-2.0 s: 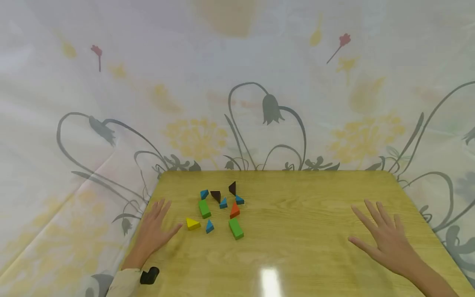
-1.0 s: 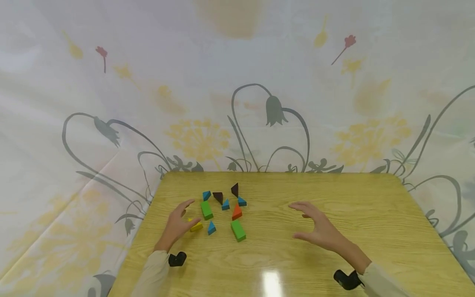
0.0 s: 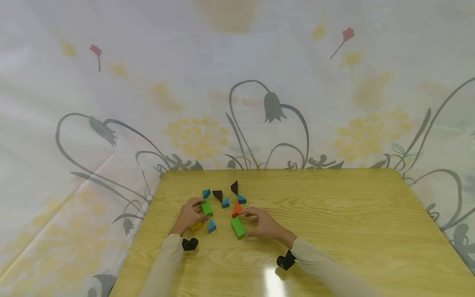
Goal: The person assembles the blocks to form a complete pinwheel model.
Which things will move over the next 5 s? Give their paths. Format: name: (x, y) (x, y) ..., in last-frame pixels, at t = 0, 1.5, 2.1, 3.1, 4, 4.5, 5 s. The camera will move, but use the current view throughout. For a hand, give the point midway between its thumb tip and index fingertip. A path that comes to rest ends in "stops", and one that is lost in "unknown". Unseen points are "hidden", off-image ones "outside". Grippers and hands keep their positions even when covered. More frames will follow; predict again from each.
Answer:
green rectangular block: (207, 209) (227, 225) (248, 240) (282, 267) (292, 263) stops
green rectangular block: (238, 228) (240, 223) (247, 219) (276, 207) (298, 210) (298, 222) (292, 235)
left hand: (210, 207) (230, 224) (251, 238) (286, 265) (294, 258) stops
right hand: (243, 223) (240, 223) (247, 218) (275, 206) (298, 209) (297, 222) (292, 234)

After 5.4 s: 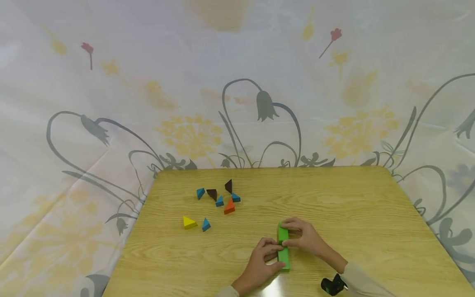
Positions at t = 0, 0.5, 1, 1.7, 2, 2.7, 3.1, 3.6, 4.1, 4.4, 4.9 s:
small blue triangular block: (206, 224) (206, 224) (206, 224) (206, 224) (206, 224) (206, 224) (208, 224) (215, 227) (216, 225) (220, 227) (219, 233)
left hand: (287, 254) (286, 253) (286, 253) (268, 246) (246, 234) (216, 219) (213, 223) (216, 225) (222, 224) (226, 227) (225, 230)
right hand: (283, 233) (283, 240) (282, 246) (283, 251) stops

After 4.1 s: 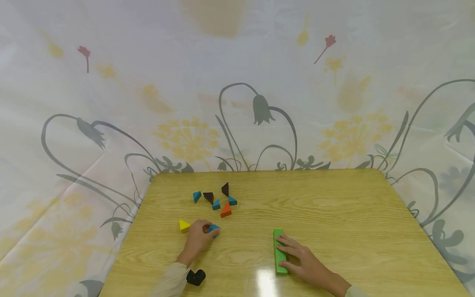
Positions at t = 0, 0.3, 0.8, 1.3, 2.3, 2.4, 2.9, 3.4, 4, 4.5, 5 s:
small blue triangular block: (213, 229) (216, 230) (216, 236) (217, 236) (240, 223) (244, 223) (256, 223) (266, 222) (275, 224) stops
left hand: (219, 227) (222, 230) (221, 234) (222, 233) (244, 220) (246, 220) (258, 221) (268, 220) (276, 222) stops

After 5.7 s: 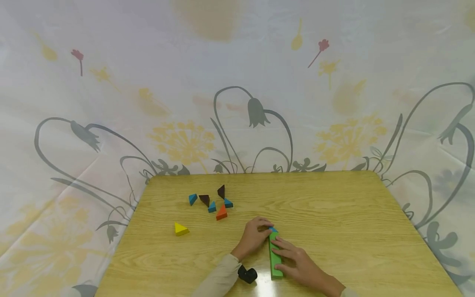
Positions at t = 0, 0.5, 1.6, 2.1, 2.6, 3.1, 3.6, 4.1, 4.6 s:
red triangular block: (222, 213) (222, 213) (222, 213) (222, 213) (222, 211) (219, 210) (221, 209) (230, 210) (252, 211)
left hand: (274, 227) (274, 227) (248, 215) (228, 210) (230, 207) (226, 210) (225, 209) (234, 209) (254, 211)

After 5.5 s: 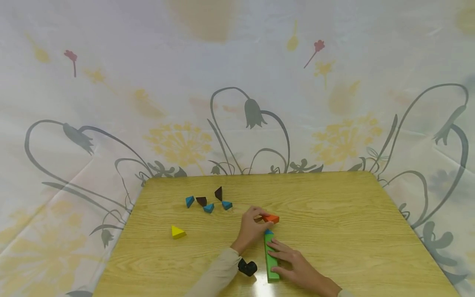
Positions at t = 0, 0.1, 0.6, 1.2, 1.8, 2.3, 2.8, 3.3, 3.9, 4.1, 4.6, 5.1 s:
red triangular block: (272, 219) (273, 220) (274, 225) stops
left hand: (273, 217) (275, 218) (276, 223) (275, 224) (275, 226) (274, 226) (274, 225) (275, 226) (273, 222) (268, 220) (251, 215) (237, 212)

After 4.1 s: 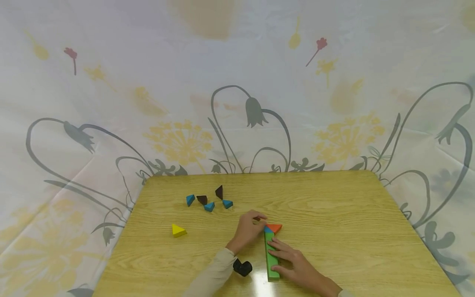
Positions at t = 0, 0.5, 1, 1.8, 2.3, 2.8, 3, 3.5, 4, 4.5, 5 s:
small blue triangular block: (228, 204) (228, 204) (228, 204) (228, 203) (228, 205) (231, 207) (233, 207) (236, 209) (247, 209) (258, 209) (265, 212)
left hand: (269, 219) (252, 214) (238, 210) (229, 200) (233, 203) (235, 205) (237, 205) (239, 207) (250, 207) (261, 207) (268, 210)

